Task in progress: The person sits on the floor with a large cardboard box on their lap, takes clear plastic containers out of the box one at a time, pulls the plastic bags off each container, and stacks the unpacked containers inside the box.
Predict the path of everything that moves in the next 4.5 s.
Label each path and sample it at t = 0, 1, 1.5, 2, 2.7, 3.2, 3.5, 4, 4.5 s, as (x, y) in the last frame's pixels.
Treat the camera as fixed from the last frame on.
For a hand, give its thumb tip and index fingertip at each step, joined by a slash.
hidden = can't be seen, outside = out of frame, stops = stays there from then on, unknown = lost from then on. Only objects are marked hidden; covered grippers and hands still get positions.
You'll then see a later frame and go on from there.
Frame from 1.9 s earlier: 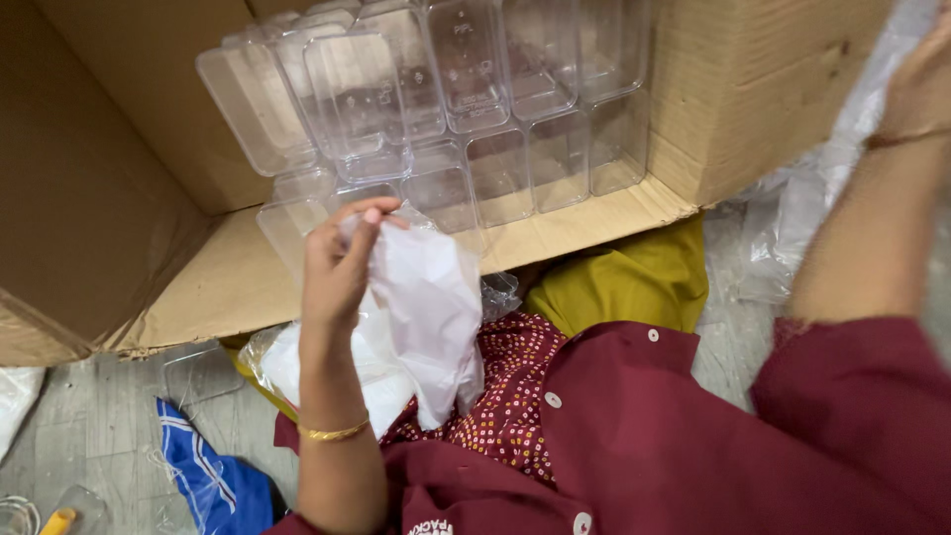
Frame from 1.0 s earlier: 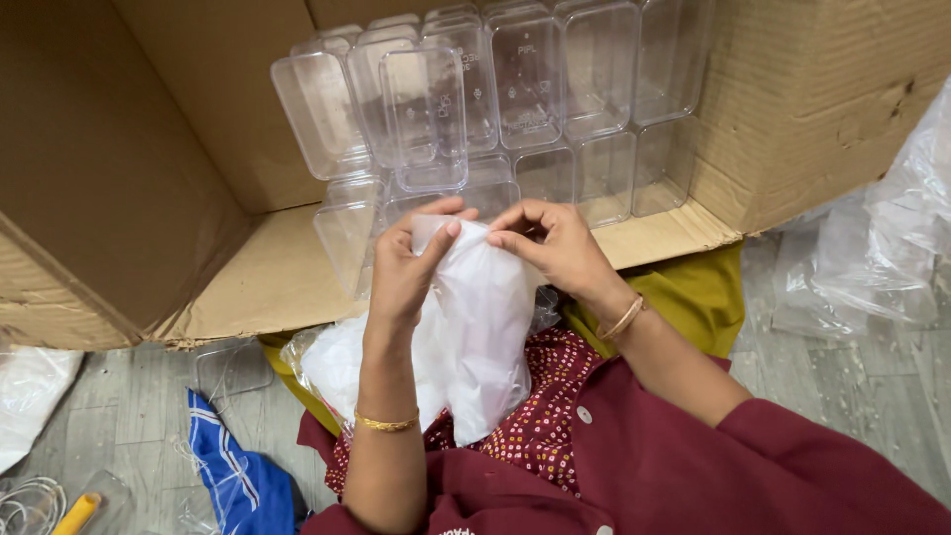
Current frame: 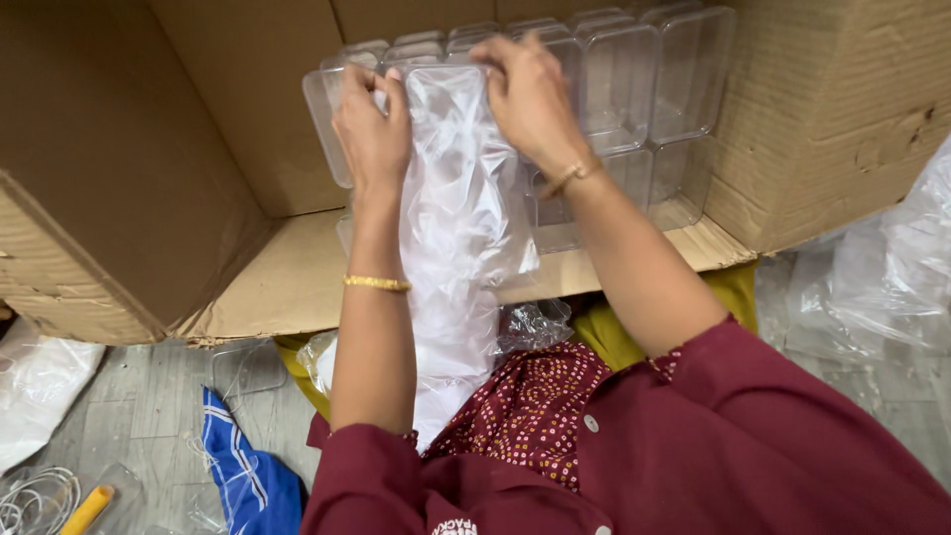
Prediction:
bunch of thin plastic bags: (450, 290) (476, 347) (498, 332) (447, 342) (485, 332) (489, 344) (491, 343) (459, 349) (475, 351)
clear plastic container: (446, 137) (565, 326) (798, 347) hidden hidden hidden hidden hidden hidden
clear plastic container: hidden hidden (502, 207) (502, 207) (502, 207) (502, 207) (502, 207) (502, 207) (524, 244)
thin clear plastic bag: (464, 178) (551, 340) (792, 349) hidden hidden hidden hidden hidden hidden
thin clear plastic bag: hidden hidden hidden hidden hidden hidden (500, 292) (517, 293) (527, 287)
left hand: (393, 65)/(383, 81) (550, 177)/(547, 173) (509, 192)/(516, 186) (402, 208)/(431, 225) (485, 237)/(471, 242) (476, 246)/(480, 247) (485, 245)/(493, 249) (459, 231)/(443, 236) (478, 218)/(479, 192)
right hand: (493, 64)/(477, 47) (596, 249)/(562, 237) (881, 378)/(852, 368) (877, 245)/(914, 236) (518, 252)/(513, 246) (520, 245)/(512, 237) (519, 243)/(516, 232) (552, 209)/(544, 204) (575, 214)/(564, 197)

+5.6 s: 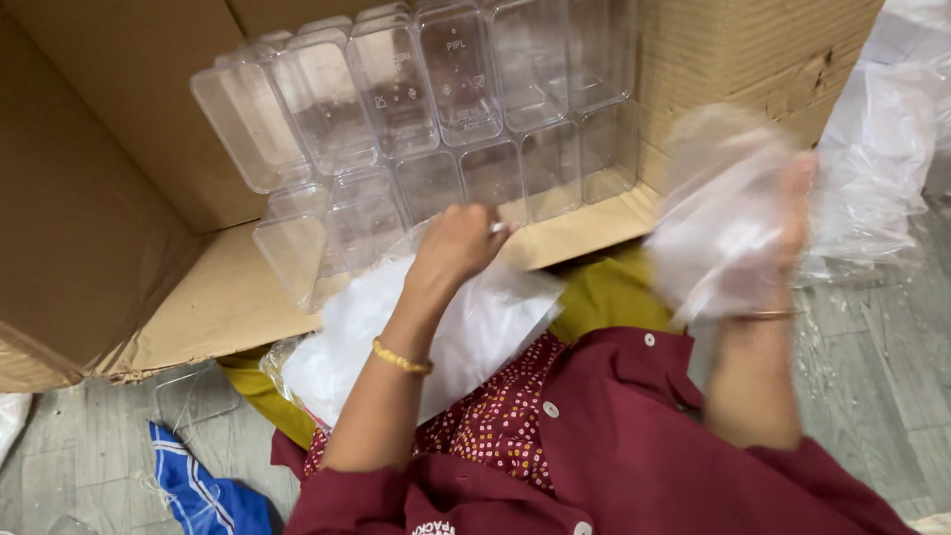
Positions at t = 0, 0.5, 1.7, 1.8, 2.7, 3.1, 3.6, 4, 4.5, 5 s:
bunch of thin plastic bags: (483, 320) (414, 365) (444, 332) (427, 341) (471, 269) (476, 297) (492, 285) (494, 278) (502, 277) (492, 299)
clear plastic container: (369, 211) (369, 211) (369, 211) (369, 211) (487, 172) (503, 191) (632, 281) (751, 274) (764, 230) (764, 230)
thin clear plastic bag: hidden hidden (450, 295) (449, 301) (571, 127) (541, 195) (622, 288) (751, 274) (760, 240) (760, 240)
left hand: (515, 227)/(495, 229) (452, 264)/(444, 260) (380, 222)/(400, 232) (363, 233)/(382, 238) (443, 146)/(453, 134) (452, 152)/(452, 158) (510, 143)/(509, 146) (472, 150)/(487, 155) (463, 152)/(488, 173) (486, 199)/(490, 185)
right hand: (793, 168)/(747, 157) (897, 34)/(918, 21) (459, 205)/(454, 233) (487, 201)/(482, 231) (548, 134)/(555, 105) (534, 141)/(527, 129) (681, 232)/(659, 201) (827, 294)/(809, 282) (777, 202)/(797, 187) (524, 209)/(517, 202)

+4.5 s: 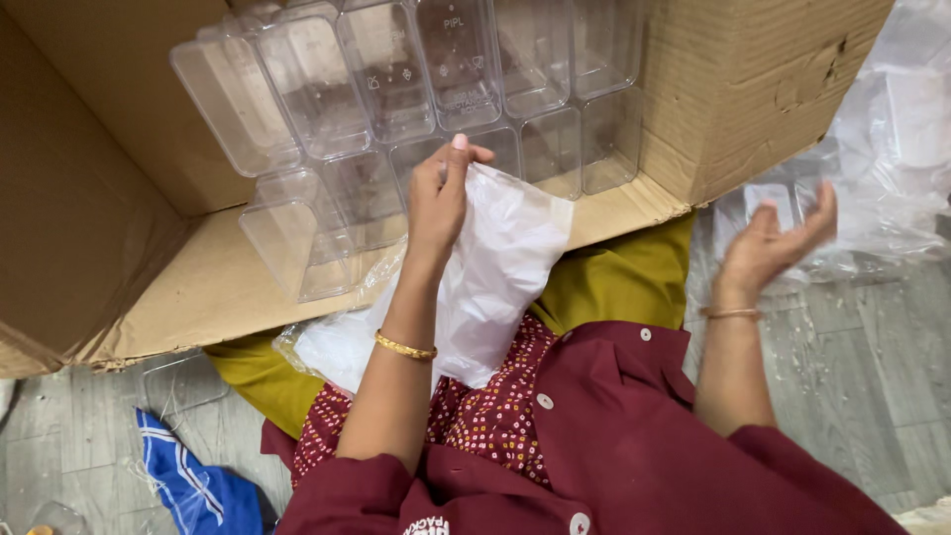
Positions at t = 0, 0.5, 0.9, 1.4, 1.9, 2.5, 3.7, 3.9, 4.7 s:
bunch of thin plastic bags: (498, 267) (487, 289) (481, 300) (380, 328) (415, 307) (457, 275) (496, 253) (499, 254) (468, 246)
clear plastic container: (291, 204) (291, 204) (291, 204) (291, 204) (414, 179) (489, 185) (792, 205) stops
thin clear plastic bag: hidden hidden (485, 263) (381, 275) (413, 217) (505, 199) (792, 205) stops
left hand: (460, 138)/(485, 160) (483, 187)/(488, 173) (457, 190)/(471, 211) (284, 242)/(273, 242) (358, 170)/(368, 145) (438, 110)/(434, 122) (488, 127)/(511, 135) (490, 133)/(516, 144) (420, 95)/(428, 105)
right hand: (779, 196)/(799, 182) (522, 199)/(514, 191) (504, 182)/(499, 181) (369, 182)/(364, 180) (465, 129)/(450, 114) (513, 134)/(481, 122) (641, 142)/(646, 116) (531, 169)/(524, 146) (579, 72)/(569, 84)

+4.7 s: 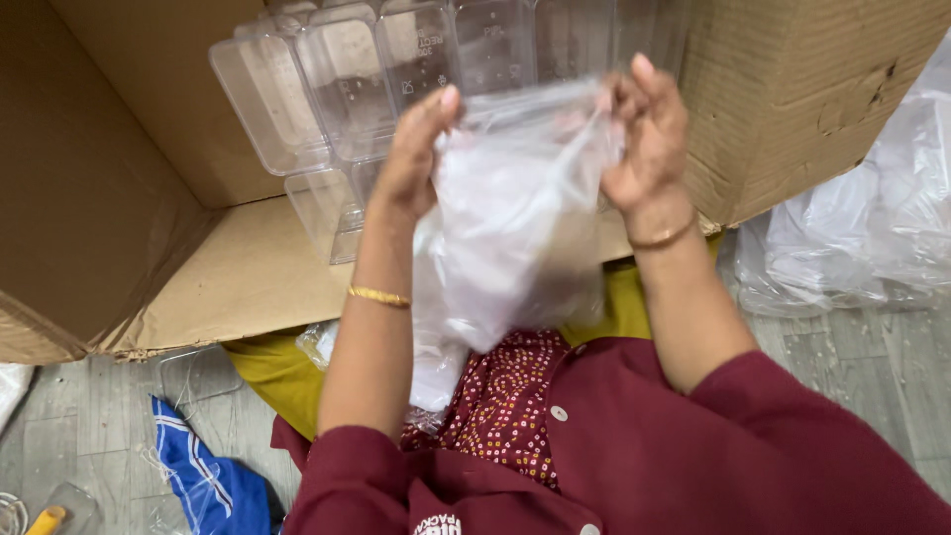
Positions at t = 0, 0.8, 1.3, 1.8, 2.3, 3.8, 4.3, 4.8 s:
bunch of thin plastic bags: (487, 253) (500, 285) (497, 291) (540, 289) (519, 284) (486, 287) (481, 317) (486, 300)
clear plastic container: (493, 62) (558, 159) (536, 194) (700, 251) (908, 194) hidden hidden hidden
clear plastic container: hidden hidden hidden (507, 164) (507, 164) (510, 183) (516, 206) (500, 210)
thin clear plastic bag: (532, 201) (548, 196) (535, 217) (686, 261) (901, 209) hidden hidden hidden
left hand: (449, 100)/(456, 110) (496, 101)/(514, 96) (491, 125)/(489, 124) (584, 159)/(577, 161) (536, 162)/(547, 169) (470, 165)/(479, 130) (472, 162)/(483, 156) (451, 134)/(453, 129)
right hand: (611, 83)/(600, 95) (618, 99)/(603, 91) (569, 133)/(557, 130) (806, 207)/(778, 194) (840, 221)/(880, 210) (553, 162)/(532, 124) (563, 149)/(556, 146) (539, 130)/(505, 155)

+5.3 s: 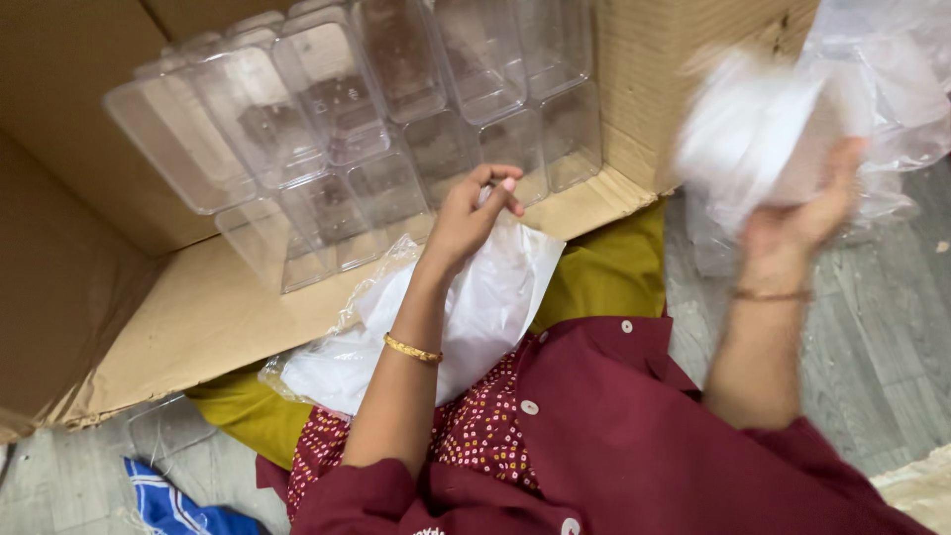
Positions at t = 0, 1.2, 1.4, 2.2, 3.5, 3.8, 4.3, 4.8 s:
bunch of thin plastic bags: (493, 297) (468, 331) (470, 331) (477, 329) (455, 337) (448, 333) (454, 327) (409, 316)
pile of bagged containers: (869, 119) (878, 125) (906, 103) (814, 124) stops
left hand: (511, 180)/(519, 175) (482, 237)/(490, 238) (485, 241)/(495, 243) (493, 241)/(505, 244) (430, 234)/(444, 232) (408, 222)/(424, 221) (413, 219)/(428, 214) (335, 220)/(332, 207)
right hand: (858, 155)/(820, 119) (881, 165)/(854, 139) (920, 136)/(881, 121) (916, 64)/(901, 124) (558, 140)/(585, 121) (582, 121)/(592, 99) (581, 92)/(595, 64) (554, 79)/(581, 38)

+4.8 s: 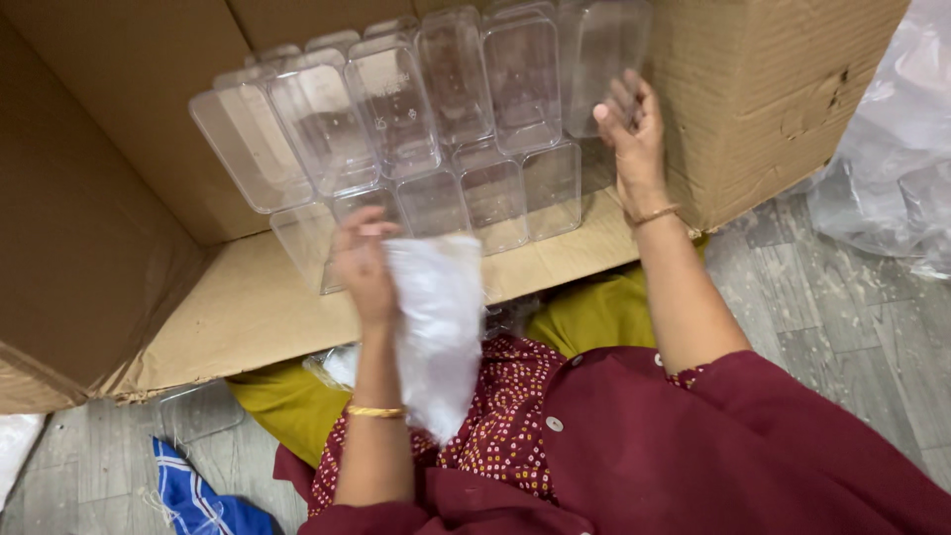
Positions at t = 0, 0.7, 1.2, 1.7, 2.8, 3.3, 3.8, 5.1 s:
bunch of thin plastic bags: (438, 327) (323, 284) (321, 290) (354, 287) (490, 331) (484, 347) (486, 336) (520, 325)
clear plastic container: (606, 68) (614, 69) (608, 71) (519, 213) (498, 199) (498, 199) (504, 214) (738, 216)
clear plastic container: (250, 146) (258, 127) (271, 136) stops
clear plastic container: (324, 128) (339, 123) stops
clear plastic container: (394, 111) (404, 105) (417, 108) stops
clear plastic container: (525, 85) (540, 81) (517, 90) (487, 98) stops
thin clear plastic bag: hidden hidden hidden hidden hidden (505, 304) (524, 264) (720, 197)
left hand: (377, 227)/(376, 215) (284, 152)/(244, 146) (284, 166)/(253, 154) (282, 168)/(258, 138) (482, 218)/(487, 217) (450, 231)/(461, 246) (464, 201)/(450, 181) (526, 205)/(534, 203)
right hand: (600, 111)/(629, 74) (616, 100)/(635, 63) (634, 95)/(660, 58) (561, 184)/(567, 169) (515, 235)/(511, 227) (546, 223)/(539, 243) (532, 173)/(527, 162) (788, 272)/(822, 224)

